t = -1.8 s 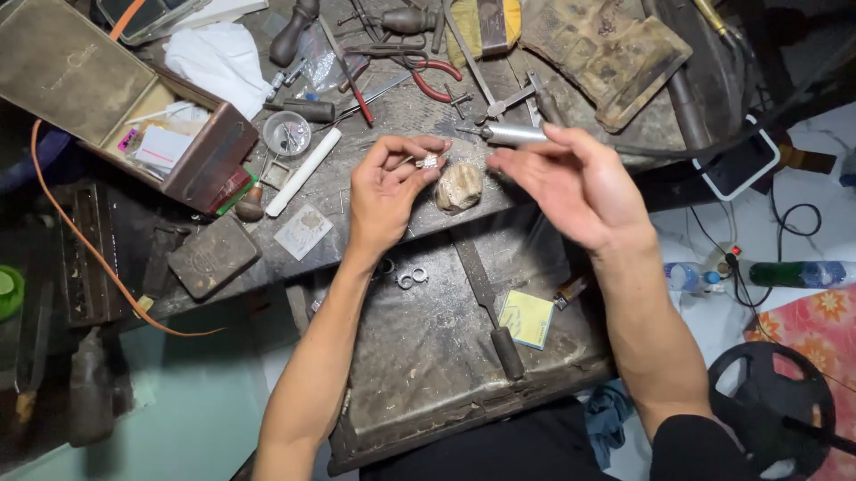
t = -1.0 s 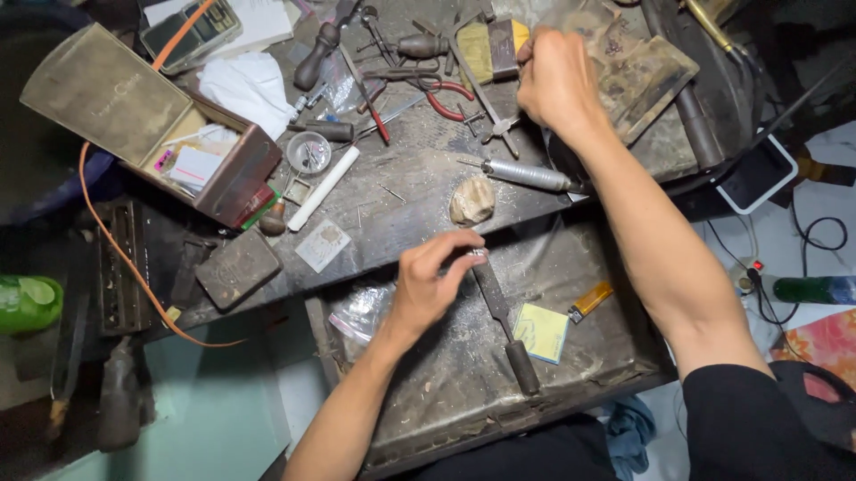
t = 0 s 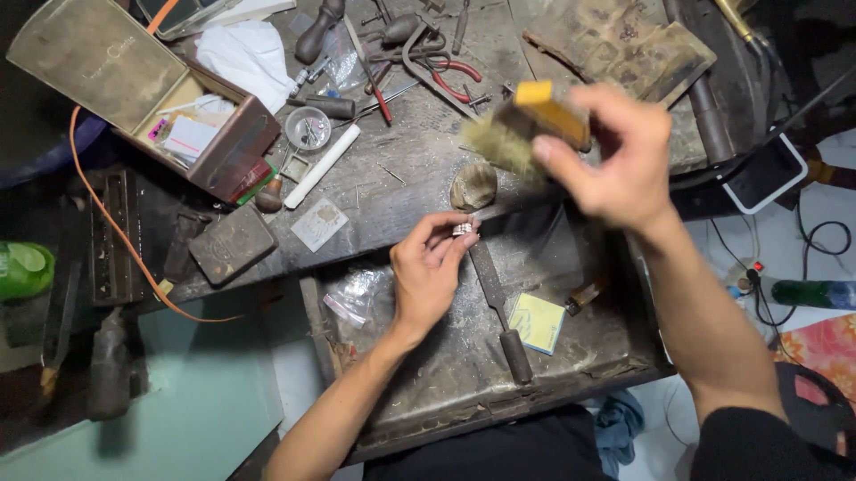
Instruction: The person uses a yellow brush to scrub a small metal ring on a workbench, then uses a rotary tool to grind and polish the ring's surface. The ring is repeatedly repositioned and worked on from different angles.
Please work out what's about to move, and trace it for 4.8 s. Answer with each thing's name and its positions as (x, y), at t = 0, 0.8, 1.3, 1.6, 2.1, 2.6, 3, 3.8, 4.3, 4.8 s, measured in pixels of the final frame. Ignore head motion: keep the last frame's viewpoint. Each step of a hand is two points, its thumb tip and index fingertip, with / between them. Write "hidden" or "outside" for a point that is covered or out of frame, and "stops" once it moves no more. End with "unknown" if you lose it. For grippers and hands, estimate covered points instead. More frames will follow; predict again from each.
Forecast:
small silver ring: (463, 230) (398, 202) hidden hidden hidden hidden hidden hidden hidden hidden
yellow brush: (528, 123) (404, 137) (381, 168) (388, 165) (403, 146) (407, 192) (411, 232) (455, 187) (433, 211) (396, 175)
left hand: (474, 237)/(468, 218) (414, 210)/(398, 191) (420, 248)/(419, 238) (449, 270)/(444, 257) (471, 286)/(469, 278) (455, 300)/(458, 286) (445, 305)/(446, 298) (468, 297)/(468, 288) (461, 293)/(464, 285) (454, 302)/(457, 291)
right hand: (538, 141)/(552, 115) (442, 142)/(403, 127) (420, 157)/(381, 159) (429, 165)/(410, 165) (431, 158)/(420, 149) (406, 203)/(410, 199) (447, 233)/(430, 224) (497, 205)/(476, 191) (465, 210)/(459, 211) (424, 190)/(426, 190)

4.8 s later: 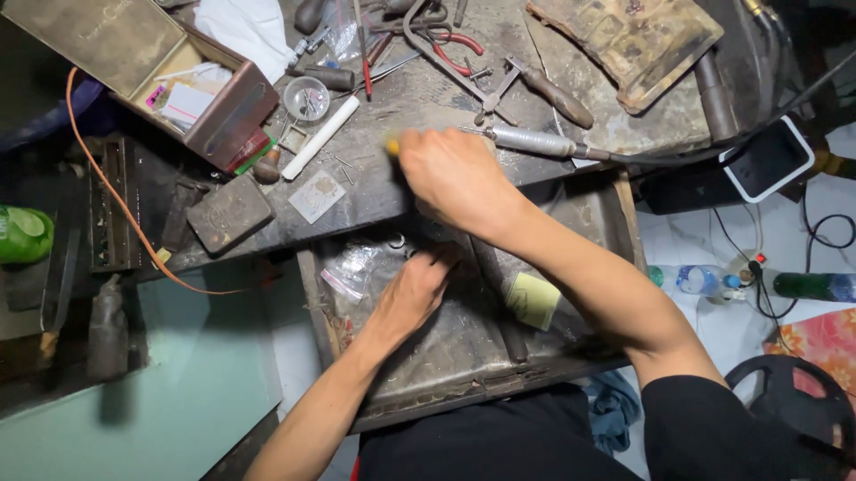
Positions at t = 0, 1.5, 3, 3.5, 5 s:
yellow brush: (395, 146) (506, 199) (398, 154) (438, 230) (463, 233)
left hand: (451, 278)/(455, 267) (459, 275)/(462, 279) (460, 290)/(465, 289) (474, 297)/(482, 294) (496, 260)/(487, 248)
right hand: (421, 161)/(424, 161) (527, 225)/(496, 197) (422, 163)/(427, 156) (475, 242)/(470, 228) (458, 237)/(474, 227)

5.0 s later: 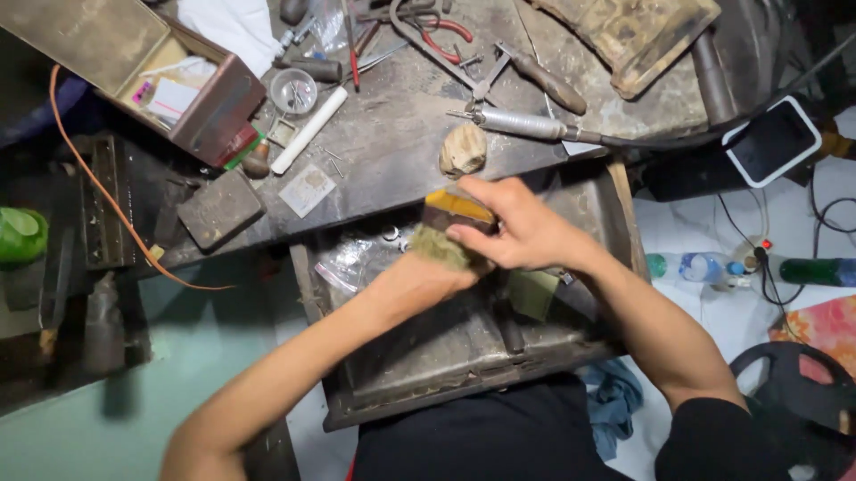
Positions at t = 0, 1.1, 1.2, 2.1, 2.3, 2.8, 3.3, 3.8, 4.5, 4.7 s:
yellow brush: (452, 224) (475, 206) (500, 196) (470, 205) (468, 214) (484, 200) (546, 216) (539, 187) stops
left hand: (489, 252)/(479, 239) (428, 223)/(422, 219) (435, 225)/(430, 218) (436, 230)/(436, 217) (430, 229)/(437, 217) (437, 229)/(435, 217) (436, 228)/(429, 206) (440, 226)/(434, 214) stops
right hand: (447, 229)/(464, 218) (483, 224)/(487, 215) (494, 216)/(503, 203) (478, 221)/(485, 210) (476, 227)/(481, 221) (495, 216)/(500, 202) (553, 220)/(561, 205) (559, 171)/(556, 172) (482, 231)/(482, 233) (483, 226)/(478, 229)

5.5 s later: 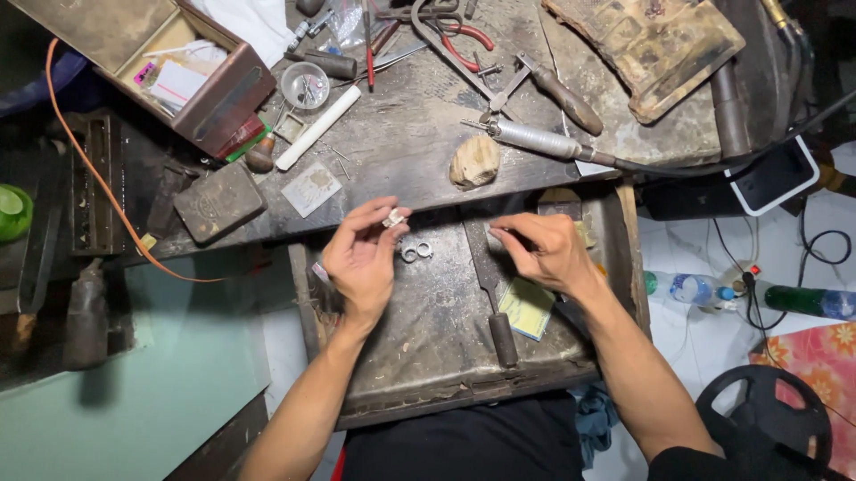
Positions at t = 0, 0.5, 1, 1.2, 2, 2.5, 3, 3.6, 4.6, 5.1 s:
small silver ring: (395, 218) (402, 216) (430, 162) (429, 165) (429, 167) (429, 167) (429, 167) (429, 167) (471, 134) (475, 136)
silver rotary tool handpiece: (536, 139) (536, 139) (530, 134) (574, 135) (604, 183) (566, 150) (523, 150) (522, 146) (592, 110) (592, 125)
white wax stick: (318, 128) (318, 128) (318, 128) (318, 128) (325, 124) (384, 144) (420, 162) (418, 157) (308, 139) (308, 139)
left hand: (403, 224)/(391, 214) (412, 224)/(401, 212) (437, 169)/(430, 159) (429, 193)/(431, 167) (321, 135)/(314, 128) (393, 166)/(377, 141) (416, 183)/(415, 163) (411, 180)/(412, 159) (470, 140)/(475, 125) (472, 142)/(477, 130)
right hand: (495, 233)/(493, 234) (522, 202)/(522, 200) (533, 150)/(537, 128) (566, 138)/(580, 119) (586, 172)/(645, 189) (530, 137)/(584, 129) (488, 141)/(544, 130) (487, 139)/(544, 127) (658, 68)/(601, 104) (624, 83)/(593, 122)

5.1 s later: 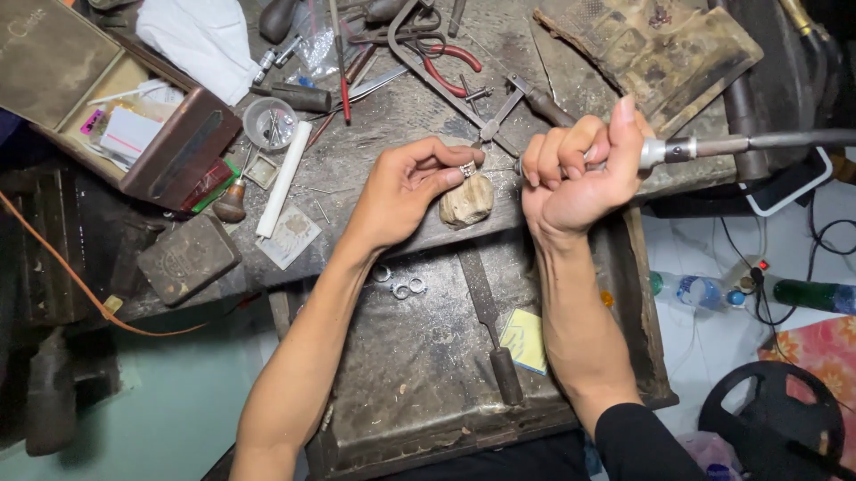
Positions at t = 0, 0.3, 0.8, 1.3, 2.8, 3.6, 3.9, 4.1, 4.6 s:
silver rotary tool handpiece: (599, 156) (597, 162) (589, 170) (584, 173) (573, 174) (574, 169) (573, 171) (582, 176) (581, 174)
left hand: (465, 174)/(470, 160) (465, 172)/(472, 161) (469, 172)/(470, 164) (469, 171)/(468, 166) (470, 171)/(454, 177) stops
right hand: (635, 110)/(600, 154) (611, 114)/(591, 158) (592, 123)/(581, 164) (589, 125)/(580, 166) (562, 133)/(569, 159) (562, 131)/(567, 158) (562, 132)/(566, 159) (571, 137)/(577, 168) (574, 135)/(579, 164)

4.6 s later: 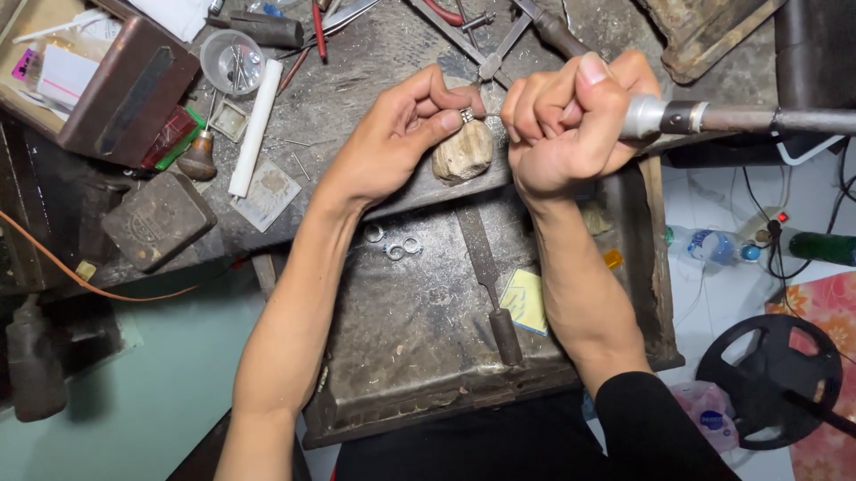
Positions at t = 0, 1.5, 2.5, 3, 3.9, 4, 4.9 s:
silver rotary tool handpiece: (597, 116) (585, 117) (580, 116) (580, 112) (578, 114) (577, 112) (585, 114)
right hand: (591, 66)/(595, 104) (569, 67)/(576, 103) stops

